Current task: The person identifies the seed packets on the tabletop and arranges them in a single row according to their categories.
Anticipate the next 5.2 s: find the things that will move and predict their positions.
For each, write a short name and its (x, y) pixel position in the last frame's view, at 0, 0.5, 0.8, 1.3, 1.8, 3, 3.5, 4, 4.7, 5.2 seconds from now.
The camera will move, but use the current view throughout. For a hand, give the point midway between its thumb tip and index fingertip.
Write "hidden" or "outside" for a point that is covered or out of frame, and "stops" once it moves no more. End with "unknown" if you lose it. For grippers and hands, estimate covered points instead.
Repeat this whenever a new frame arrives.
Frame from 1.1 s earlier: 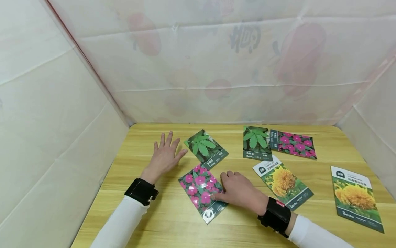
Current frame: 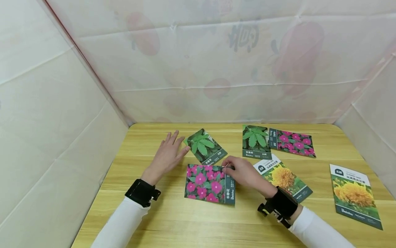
pink flower seed packet: (210, 184) (222, 173) (220, 173) (215, 170) (209, 175) (208, 147) (194, 152) (170, 162) (158, 172) (157, 173)
left hand: (183, 143) (203, 155) (207, 163) (201, 163) (204, 161) (189, 145) (176, 147) (152, 157) (142, 167) (141, 168)
right hand: (221, 170) (223, 153) (221, 151) (223, 144) (212, 158) (222, 153) (223, 153) (229, 151) (231, 154) (231, 156)

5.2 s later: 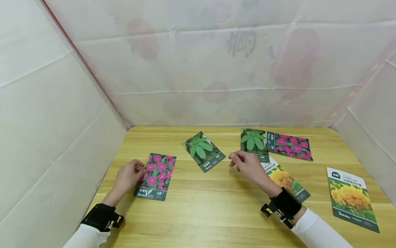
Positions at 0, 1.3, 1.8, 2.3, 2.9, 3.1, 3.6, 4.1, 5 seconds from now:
pink flower seed packet: (290, 146) (290, 146) (288, 144) (288, 145) (289, 142) (287, 141) (278, 136) (256, 141) (227, 155)
left hand: (139, 171) (169, 150) (175, 152) (180, 153) (181, 152) (181, 152) (183, 151) (197, 149) (212, 154)
right hand: (229, 158) (286, 150) (280, 153) (282, 154) (291, 154) (294, 148) (285, 141) (263, 146) (236, 160)

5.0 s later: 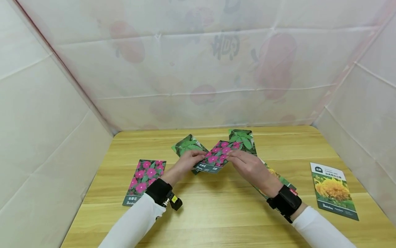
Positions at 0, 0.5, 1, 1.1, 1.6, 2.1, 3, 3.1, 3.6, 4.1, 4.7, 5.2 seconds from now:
pink flower seed packet: (218, 156) (215, 156) (208, 151) (205, 149) (192, 139) (190, 142) (194, 151) (194, 154) (196, 160) (193, 160) (182, 174) (178, 181)
green leaf seed packet: (190, 147) (190, 147) (190, 147) (190, 147) (190, 147) (200, 164) (220, 152) stops
left hand: (203, 156) (200, 153) (191, 152) (188, 150) (174, 145) (172, 146) (176, 154) (176, 155) (178, 161) (175, 161) (164, 144) (162, 147)
right hand: (227, 160) (226, 161) (226, 156) (226, 155) (207, 165) (200, 172) (220, 169) (221, 168) (211, 160) (205, 161) (194, 173) (190, 180)

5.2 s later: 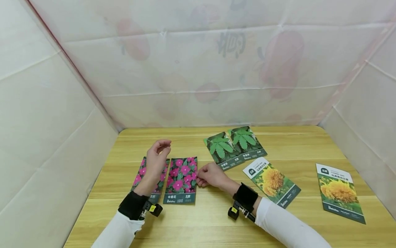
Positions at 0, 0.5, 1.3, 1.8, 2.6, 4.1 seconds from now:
pink flower seed packet: (144, 179) (144, 179) (142, 177) (136, 176) stops
pink flower seed packet: (181, 180) (180, 181) (176, 179) (166, 177) stops
left hand: (166, 146) (177, 164) (166, 179) (157, 178) (182, 151) (190, 154)
right hand: (193, 178) (199, 176) (226, 152) (235, 151) (232, 149) (231, 150)

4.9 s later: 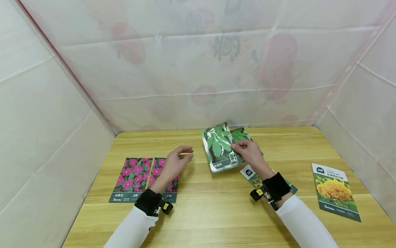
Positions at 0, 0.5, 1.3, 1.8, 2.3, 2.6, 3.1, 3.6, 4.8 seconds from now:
green leaf seed packet: (222, 147) (215, 154) (207, 164) (198, 172) (197, 176) (196, 178) stops
left hand: (189, 152) (194, 150) (187, 157) (175, 152) (174, 152) (174, 152) (174, 153) stops
right hand: (230, 148) (224, 154) (218, 161) (209, 169) (208, 173) (207, 174) (210, 174) (229, 153) (252, 152)

